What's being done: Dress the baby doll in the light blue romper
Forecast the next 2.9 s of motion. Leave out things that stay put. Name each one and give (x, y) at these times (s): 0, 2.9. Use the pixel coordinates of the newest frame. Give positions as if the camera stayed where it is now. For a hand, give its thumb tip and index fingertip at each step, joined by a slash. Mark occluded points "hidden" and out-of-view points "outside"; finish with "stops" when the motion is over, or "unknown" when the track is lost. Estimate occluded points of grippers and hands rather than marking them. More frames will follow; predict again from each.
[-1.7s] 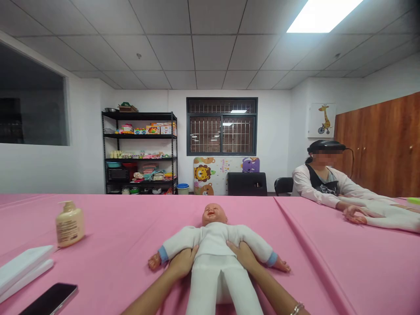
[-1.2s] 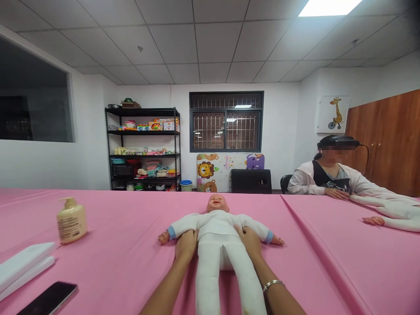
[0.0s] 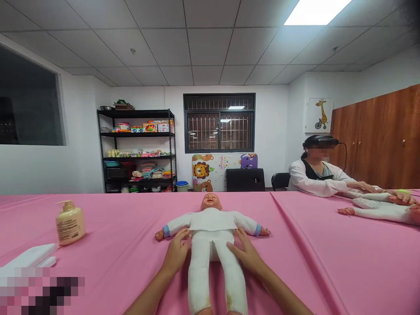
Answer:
left hand: (185, 245)/(192, 232) outside/(199, 281)
right hand: (229, 243)/(230, 227) (228, 282)/(225, 279)

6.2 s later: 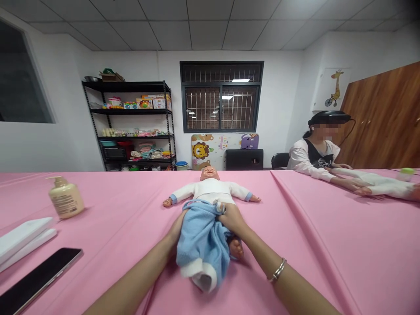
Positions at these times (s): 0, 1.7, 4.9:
light blue romper: (202, 241) (208, 245) (212, 246)
left hand: (194, 207)/(202, 210) (211, 210)/(207, 199) (213, 211)/(215, 209)
right hand: (221, 217)/(218, 217) (230, 188)/(212, 205) unknown

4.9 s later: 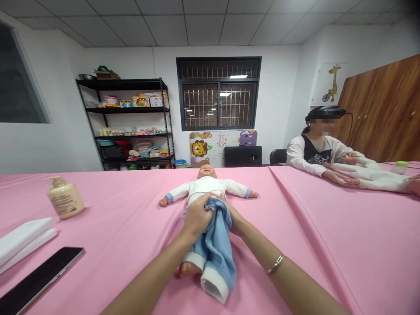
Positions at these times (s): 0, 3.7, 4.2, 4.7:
baby doll: (208, 199) (208, 206) (211, 209) (214, 212)
light blue romper: (213, 241) (211, 219) (214, 223) (218, 228)
left hand: (213, 207)/(214, 205) (191, 197)/(198, 199) unknown

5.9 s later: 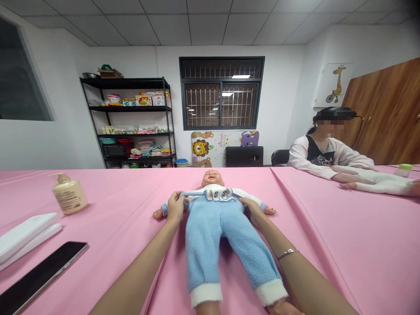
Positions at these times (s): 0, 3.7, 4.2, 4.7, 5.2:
left hand: (186, 196)/(185, 194) (198, 216)/(199, 214) unknown

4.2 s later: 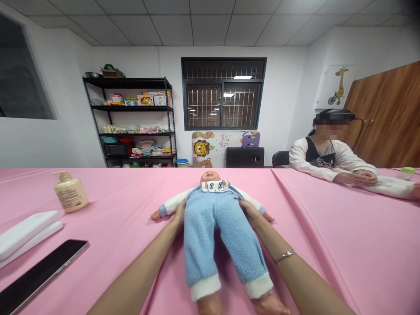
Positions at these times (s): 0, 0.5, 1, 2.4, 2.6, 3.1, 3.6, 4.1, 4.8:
light blue romper: (217, 226) (214, 227) (215, 227) (224, 224) (225, 229) (219, 229) (213, 229) stops

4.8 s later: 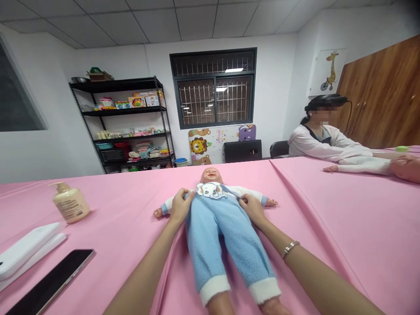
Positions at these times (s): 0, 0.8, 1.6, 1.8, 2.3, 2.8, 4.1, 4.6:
light blue romper: (220, 224) (229, 229) (226, 232) (226, 232) (226, 231) (226, 233) hidden (223, 229)
left hand: (195, 193)/(193, 196) (235, 191)/(240, 186) (237, 189)/(242, 182) (236, 188)/(238, 182) (233, 192)/(233, 187) (239, 199)/(238, 189) (246, 200)/(246, 185) (211, 184)/(206, 184)

